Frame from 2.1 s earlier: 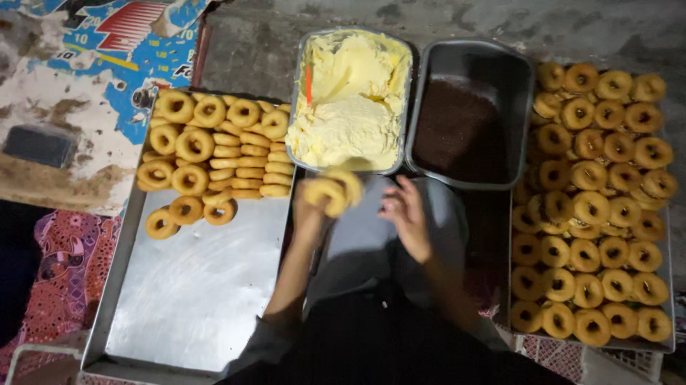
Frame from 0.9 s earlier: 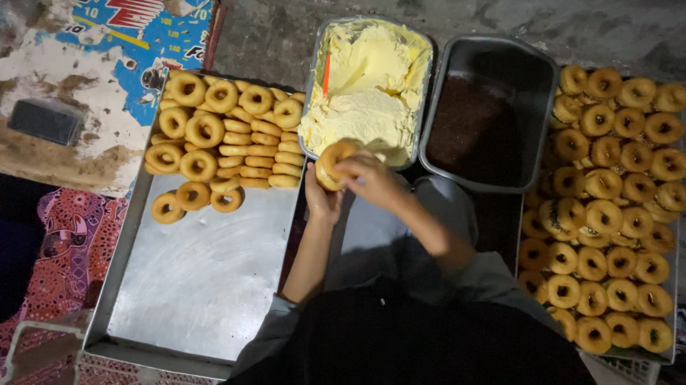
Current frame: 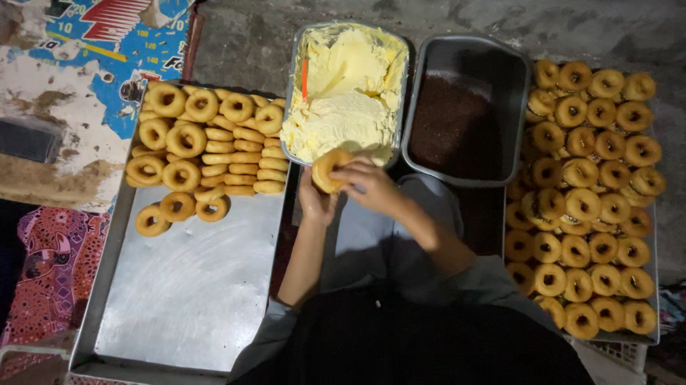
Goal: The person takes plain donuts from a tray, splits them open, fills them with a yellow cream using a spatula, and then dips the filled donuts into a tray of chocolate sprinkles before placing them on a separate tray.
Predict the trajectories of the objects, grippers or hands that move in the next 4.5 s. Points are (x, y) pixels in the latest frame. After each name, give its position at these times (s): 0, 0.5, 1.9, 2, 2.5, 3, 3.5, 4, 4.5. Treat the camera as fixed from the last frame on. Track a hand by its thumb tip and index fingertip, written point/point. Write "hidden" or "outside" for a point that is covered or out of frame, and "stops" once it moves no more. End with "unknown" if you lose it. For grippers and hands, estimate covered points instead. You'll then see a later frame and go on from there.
golden ring donut: (325, 180) (337, 165) (333, 180) (341, 179) (451, 148) (447, 146) (490, 152) (684, 248) (659, 231)
golden ring donut: (334, 168) (353, 168) (364, 143) (357, 154) (489, 154) (510, 136) (525, 142) outside (671, 225)
left hand: (305, 166)/(324, 158) (330, 171)/(336, 157) (313, 175)/(330, 164) (324, 173)/(341, 163) (449, 160)/(442, 153) (430, 145)/(442, 144) (474, 146)/(481, 145) (351, 160)/(354, 152) (234, 230)/(232, 224)
right hand: (341, 188)/(333, 176) (359, 172)/(362, 160) (361, 159)/(359, 147) (361, 176)/(356, 163) (490, 153)/(489, 149) (493, 151)/(499, 138) (520, 150)/(509, 141) outside (672, 220)/(667, 218)

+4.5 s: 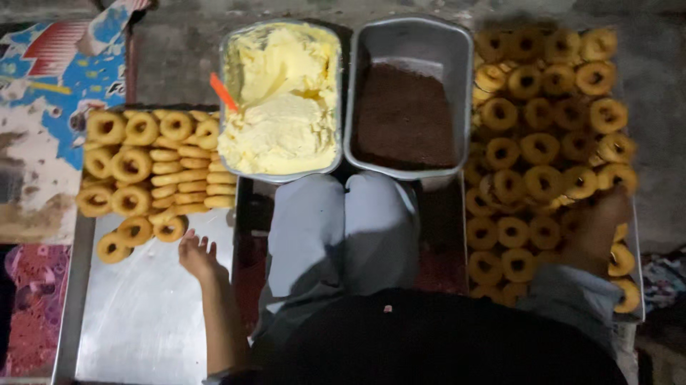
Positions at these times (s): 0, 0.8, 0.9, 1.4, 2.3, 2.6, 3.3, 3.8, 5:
golden ring donut: (618, 179) (597, 167) stops
golden ring donut: (220, 201) (215, 194) (236, 195) (265, 205) (263, 181) (258, 183) (259, 181) (266, 179) (378, 125)
golden ring donut: (221, 189) (209, 187) (231, 189) (266, 194) (259, 147) (239, 177) (254, 164) (261, 149) (415, 125)
left hand: (192, 239)/(190, 233) (215, 195)/(198, 198) (232, 202)/(213, 202) (235, 198)/(255, 186) (237, 177)/(252, 168) (235, 178)/(252, 167) (234, 182)/(252, 170) (246, 184)/(259, 170) (362, 123)/(375, 122)
right hand: (625, 172)/(622, 171) (335, 198)/(335, 181) (286, 218)/(276, 199) (277, 212)/(279, 193) (273, 164)/(264, 152) (261, 188)/(253, 177) (270, 180)/(262, 168) (274, 163)/(269, 152) (420, 132)/(423, 118)

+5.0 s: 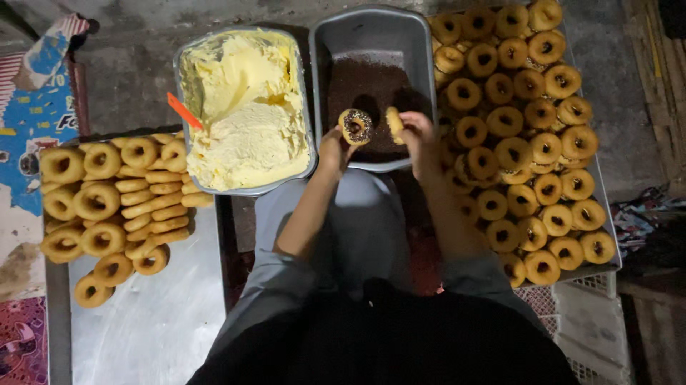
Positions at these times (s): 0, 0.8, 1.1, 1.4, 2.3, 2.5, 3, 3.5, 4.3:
golden ring donut: (355, 126) (446, 168) (478, 207) (483, 208) hidden hidden hidden hidden hidden
golden ring donut: (394, 125) (448, 161) (481, 202) (484, 202) (472, 201) stops
golden ring donut: (173, 235) (173, 235) (173, 235) (173, 235) (249, 210) (280, 219) (294, 236) (274, 229) (237, 200)
golden ring donut: (170, 224) (170, 224) (170, 224) (170, 224) (257, 216) (295, 225) (334, 259) (284, 222) (230, 193)
left hand: (338, 127)/(351, 124) (342, 140)/(352, 136) (256, 200)/(262, 196) (173, 254)/(181, 249) (244, 215)/(227, 224) (274, 223)/(259, 219) (261, 223)/(296, 217) (245, 222)/(269, 211) (211, 197)/(230, 184)
right hand: (400, 129)/(400, 115) (463, 165)/(454, 153) (487, 199)/(489, 193) (487, 194)/(496, 192) (304, 242)/(296, 214) (299, 239)/(291, 225) (339, 250)/(326, 246) (285, 238)/(284, 214) (243, 209)/(231, 199)

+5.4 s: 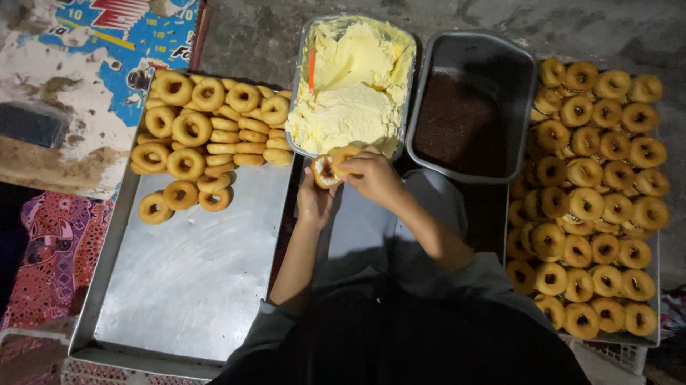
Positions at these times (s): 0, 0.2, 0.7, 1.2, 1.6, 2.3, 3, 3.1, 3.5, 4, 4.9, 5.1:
golden ring donut: (327, 171) (329, 171) (329, 168) (342, 167) (362, 176) (427, 164) (457, 143) (459, 143) (485, 154) (569, 294) (551, 282) (551, 282)
golden ring donut: (346, 161) (337, 157) (339, 160) (368, 158) (374, 169) (469, 163) (497, 136) (487, 130) (499, 148) (572, 286) (544, 275) (544, 275)
left hand: (307, 167)/(325, 158) (311, 167)/(329, 157) (317, 168)/(328, 157) (327, 171)/(340, 162) (352, 173)/(364, 167) (419, 161)/(421, 166) (442, 139)/(454, 138) (447, 140)/(458, 137) (465, 143)/(465, 144) (425, 173)/(417, 154) (254, 157)/(228, 148) (260, 146)/(238, 144)
right hand: (344, 177)/(338, 164) (338, 174)/(334, 162) (341, 175)/(339, 162) (361, 178)/(359, 167) (373, 188)/(372, 179) (460, 164)/(459, 158) (496, 148)/(502, 137) (482, 148)/(485, 137) (508, 155)/(502, 145) (574, 295)/(578, 287) (603, 274)/(616, 280) (570, 237)/(588, 242)

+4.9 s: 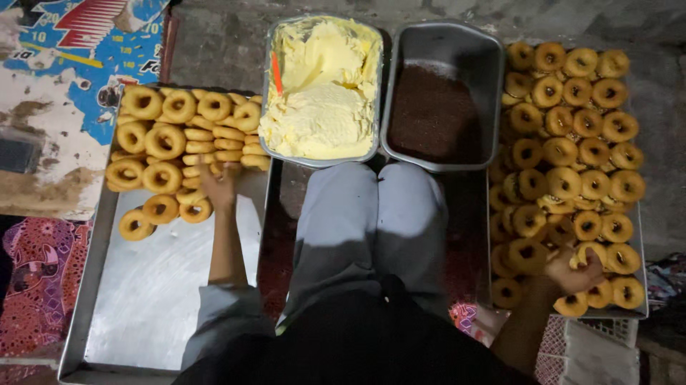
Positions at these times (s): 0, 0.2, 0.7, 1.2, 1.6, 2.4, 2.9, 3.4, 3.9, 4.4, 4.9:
golden ring donut: hidden hidden (289, 192) (314, 205) (306, 179) (302, 163) (303, 164) (348, 166) (426, 130) (423, 126) (457, 132)
golden ring donut: (228, 155) (230, 154) (303, 184) (316, 188) (328, 116) (305, 150) (307, 154) (374, 131) (460, 133) (459, 117) (474, 125)
left hand: (229, 163)/(202, 157) (236, 152)/(213, 151) (296, 187)/(271, 188) (296, 187)/(320, 181) (281, 170)/(308, 166) (287, 164)/(300, 154) (290, 164)/(300, 152) (331, 168)/(343, 160) (423, 139)/(425, 128) (408, 127)/(420, 123) (435, 126)/(444, 125)
right hand: (578, 243)/(592, 248) (543, 211)/(560, 214) (332, 210)/(322, 189) (329, 214)/(324, 190) (328, 134)/(321, 121) (306, 168)/(303, 152) (314, 172)/(307, 157) (372, 144)/(374, 129) (463, 143)/(467, 133) (460, 128)/(466, 114) (483, 125)/(475, 117)

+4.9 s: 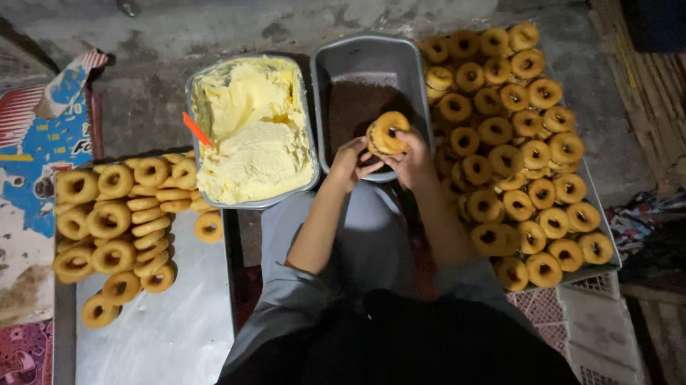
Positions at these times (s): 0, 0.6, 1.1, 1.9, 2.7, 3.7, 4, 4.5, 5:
golden ring donut: (383, 140) (546, 272) (507, 279) hidden hidden hidden hidden hidden hidden
golden ring donut: (391, 132) (549, 266) (499, 266) stops
golden ring donut: (209, 227) (209, 227) (209, 227) (204, 211) (259, 236) (245, 208) (243, 214) (256, 204) (329, 167)
golden ring donut: (204, 204) (204, 204) (204, 204) (204, 204) (306, 208) (280, 152) (258, 198) (272, 192) (373, 141)
left hand: (362, 139)/(371, 135) (288, 172)/(285, 162) (210, 235)/(207, 231) (202, 202)/(190, 213) (248, 234)/(244, 221) (219, 213)/(234, 198) (216, 207)/(234, 193) (234, 203)/(248, 187) (317, 168)/(327, 165)
right hand: (400, 130)/(393, 122) (557, 275)/(553, 258) (519, 277)/(517, 272) (481, 227)/(499, 224) (298, 214)/(297, 204) (260, 173)/(250, 165) (248, 213)/(240, 202) (268, 210)/(259, 198) (365, 147)/(362, 138)

